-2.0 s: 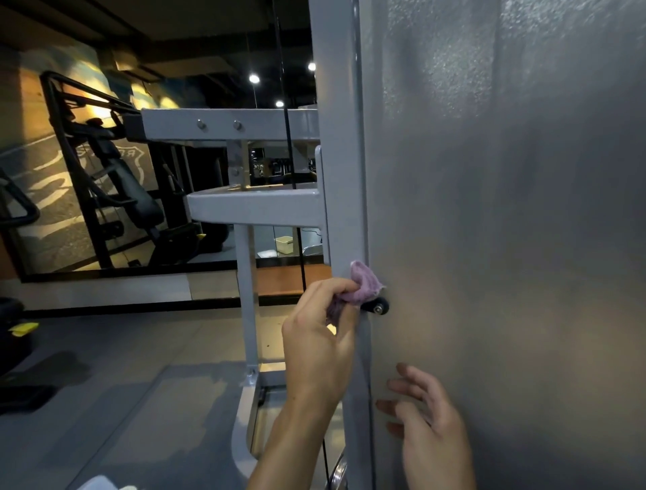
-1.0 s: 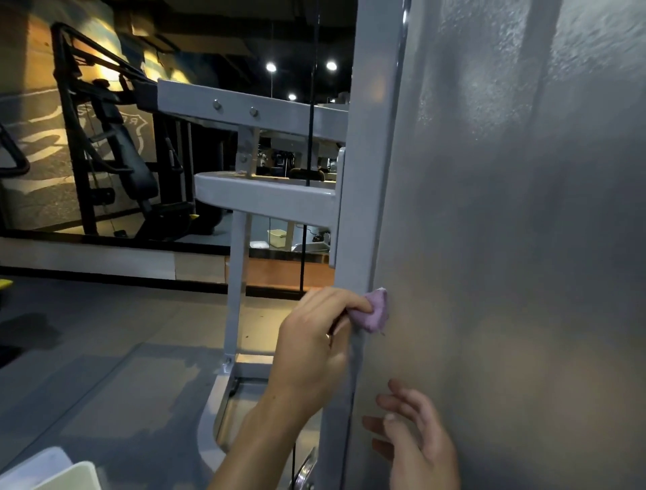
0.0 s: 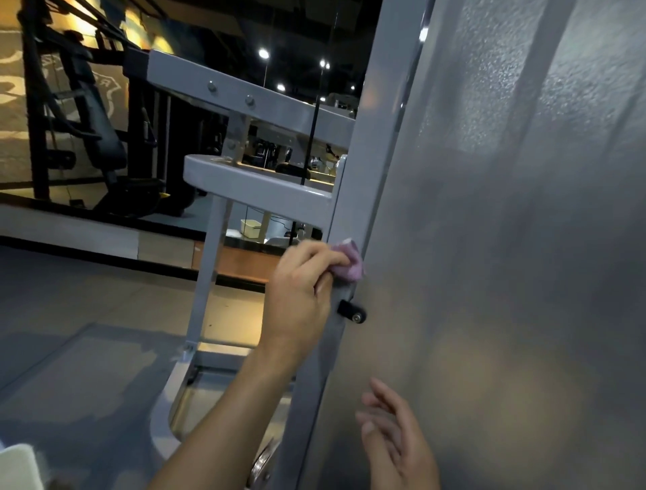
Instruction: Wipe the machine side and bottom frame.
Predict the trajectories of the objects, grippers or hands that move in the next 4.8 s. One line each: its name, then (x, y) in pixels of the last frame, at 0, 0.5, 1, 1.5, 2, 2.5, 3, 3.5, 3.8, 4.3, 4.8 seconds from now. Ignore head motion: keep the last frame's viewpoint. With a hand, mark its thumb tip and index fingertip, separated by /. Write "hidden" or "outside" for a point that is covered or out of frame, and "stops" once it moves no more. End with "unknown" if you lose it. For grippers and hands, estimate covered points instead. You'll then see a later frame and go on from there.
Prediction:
small purple cleaning cloth: (347, 262) (347, 264) (274, 271) (310, 244) (326, 247) (317, 247) (338, 257) (322, 273) (319, 278) (322, 283) (319, 277)
left hand: (327, 275)/(342, 261) (334, 275)/(343, 259) (277, 270)/(280, 258) (307, 245)/(309, 236) (323, 246)/(328, 232) (318, 249)/(323, 234) (338, 259)/(345, 249) (319, 277)/(325, 257) (311, 283)/(317, 265) (314, 286)/(323, 269) (310, 283)/(318, 267)
right hand: (360, 425)/(356, 383) (378, 276)/(359, 236) (344, 218)/(326, 186) (320, 208)/(312, 197) (320, 207)/(312, 203) (327, 213)/(310, 203) (323, 212)/(313, 204) (330, 212)/(313, 204) (333, 212)/(314, 204) (322, 209)/(313, 204) (330, 211)/(313, 203)

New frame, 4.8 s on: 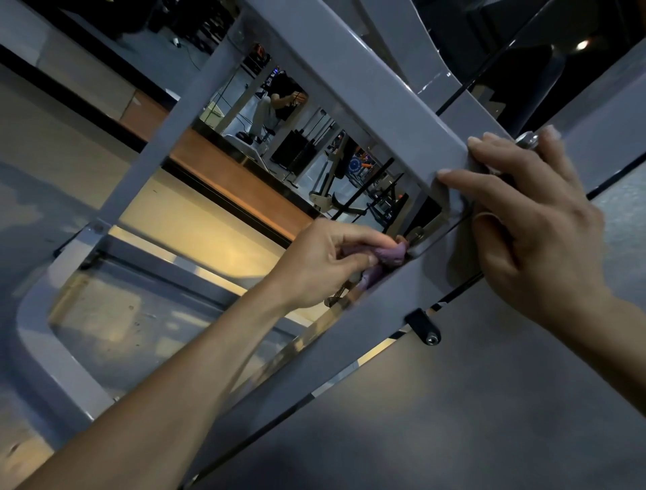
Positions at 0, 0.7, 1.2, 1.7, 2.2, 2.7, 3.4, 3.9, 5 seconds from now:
small purple cleaning cloth: (381, 259) (384, 266) (372, 286) (354, 295) (368, 268) (384, 259) (344, 295) (328, 308) (304, 331)
left hand: (365, 260)/(384, 245) (382, 262)/(396, 256) (387, 262)/(388, 270) (370, 277)/(368, 289) (380, 256)/(387, 252) (395, 244)/(409, 241) (356, 270)/(364, 281) (343, 286)/(347, 294) (322, 310)/(321, 319)
right hand: (490, 200)/(455, 171) (486, 199)/(454, 172) (487, 197)/(454, 172) (488, 197)/(455, 171) (475, 205)/(447, 171) (480, 202)/(448, 174) (483, 205)/(450, 174) (477, 206)/(451, 174) (437, 233)/(445, 179)

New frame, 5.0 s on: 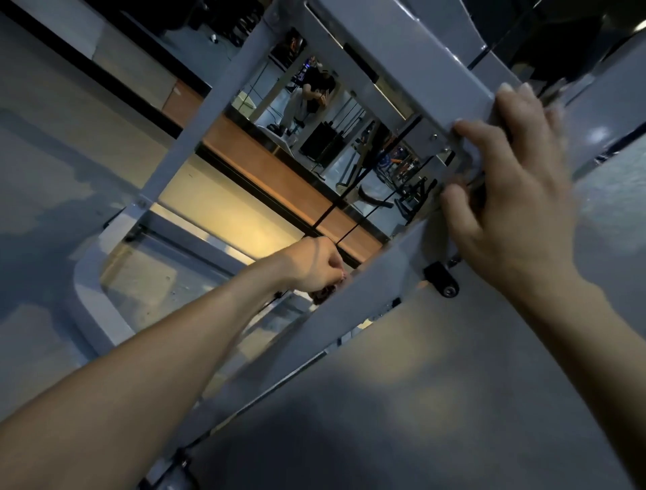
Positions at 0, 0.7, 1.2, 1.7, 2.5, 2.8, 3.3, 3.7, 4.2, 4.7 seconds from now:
small purple cleaning cloth: (325, 290) (361, 258) (324, 299) (303, 311) (304, 305) (326, 287) (337, 272) (307, 295) (305, 299) (300, 305)
left hand: (343, 270)/(342, 281) (380, 234)/(378, 242) (337, 277)/(329, 288) (323, 291)/(320, 298) (321, 292)/(326, 291) (341, 274)/(343, 279) (348, 267)/(358, 265) (314, 295)/(325, 288) (312, 298)/(321, 294) (303, 305)/(314, 297)
right hand: (457, 180)/(469, 127) (382, 307)/(382, 247) (382, 317)/(403, 259) (327, 366)/(334, 300) (311, 371)/(318, 313) (317, 370)/(317, 312) (310, 371)/(313, 312) (306, 371)/(312, 313) (304, 368)/(307, 313) (304, 368)/(307, 314)

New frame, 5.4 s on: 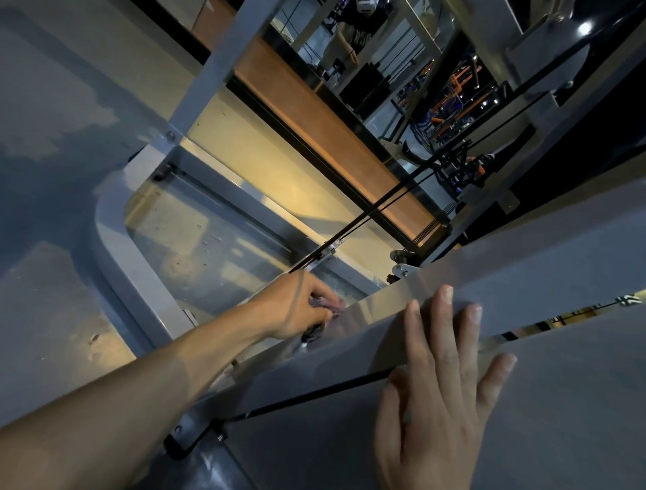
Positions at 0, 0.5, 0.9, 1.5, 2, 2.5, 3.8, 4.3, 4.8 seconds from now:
small purple cleaning cloth: (321, 314) (384, 290) (406, 297) (423, 309) (356, 336) (348, 337) (278, 355) (268, 355) (269, 350)
left hand: (334, 313)/(345, 302) (393, 293)/(406, 285) (419, 276)/(433, 273) (421, 320)/(422, 287) (377, 369)/(363, 324) (357, 364)/(347, 318) (275, 373)/(289, 327) (265, 366)/(281, 329) (262, 359)/(280, 331)
right hand: (402, 381)/(416, 302) (404, 382)/(429, 296) (400, 388)/(431, 297) (426, 390)/(482, 309) (435, 377)/(497, 306) (429, 369)/(490, 299) (338, 412)/(323, 345) (326, 392)/(319, 396) (322, 391)/(311, 391)

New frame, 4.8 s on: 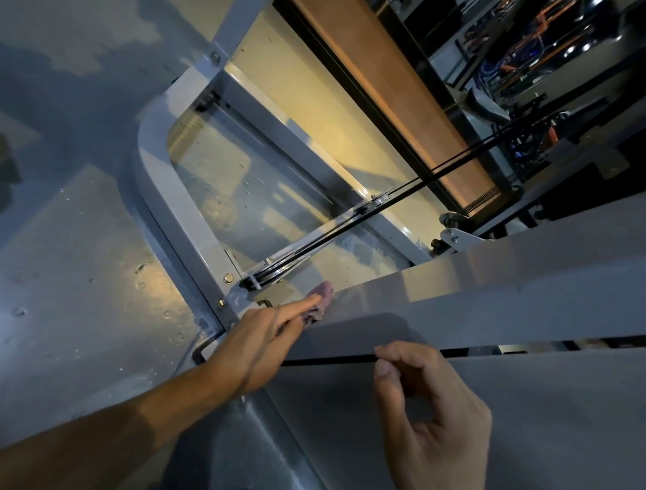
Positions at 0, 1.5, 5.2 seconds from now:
small purple cleaning cloth: (318, 303) (346, 287) (241, 332)
left hand: (310, 312)/(332, 285) (340, 282)/(360, 274) (256, 344)/(253, 348)
right hand: (391, 361)/(378, 359) (312, 380)/(286, 359) (218, 384)/(212, 371)

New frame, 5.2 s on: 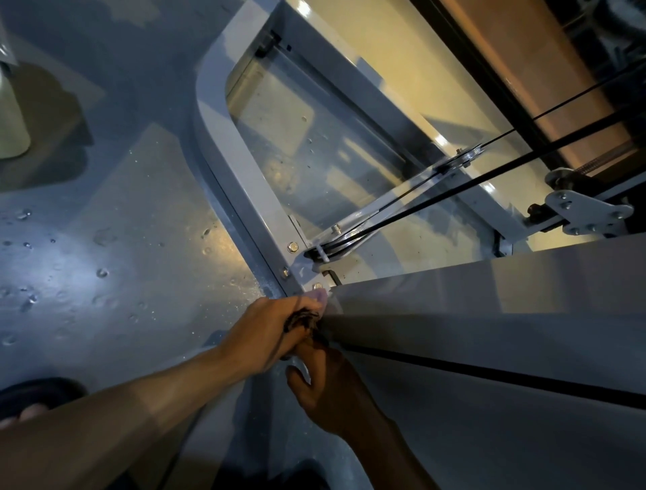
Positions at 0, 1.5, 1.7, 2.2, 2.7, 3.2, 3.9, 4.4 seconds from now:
small purple cleaning cloth: (308, 309) hidden (346, 282) (338, 293) (291, 248) (270, 276) (283, 305) (313, 297)
right hand: (284, 362)/(278, 347) (293, 364)/(287, 348) (292, 367)/(288, 347) (294, 367)/(288, 347) (293, 374)/(285, 353) (288, 384)/(282, 361) (289, 371)/(280, 353) (280, 360)/(274, 341)

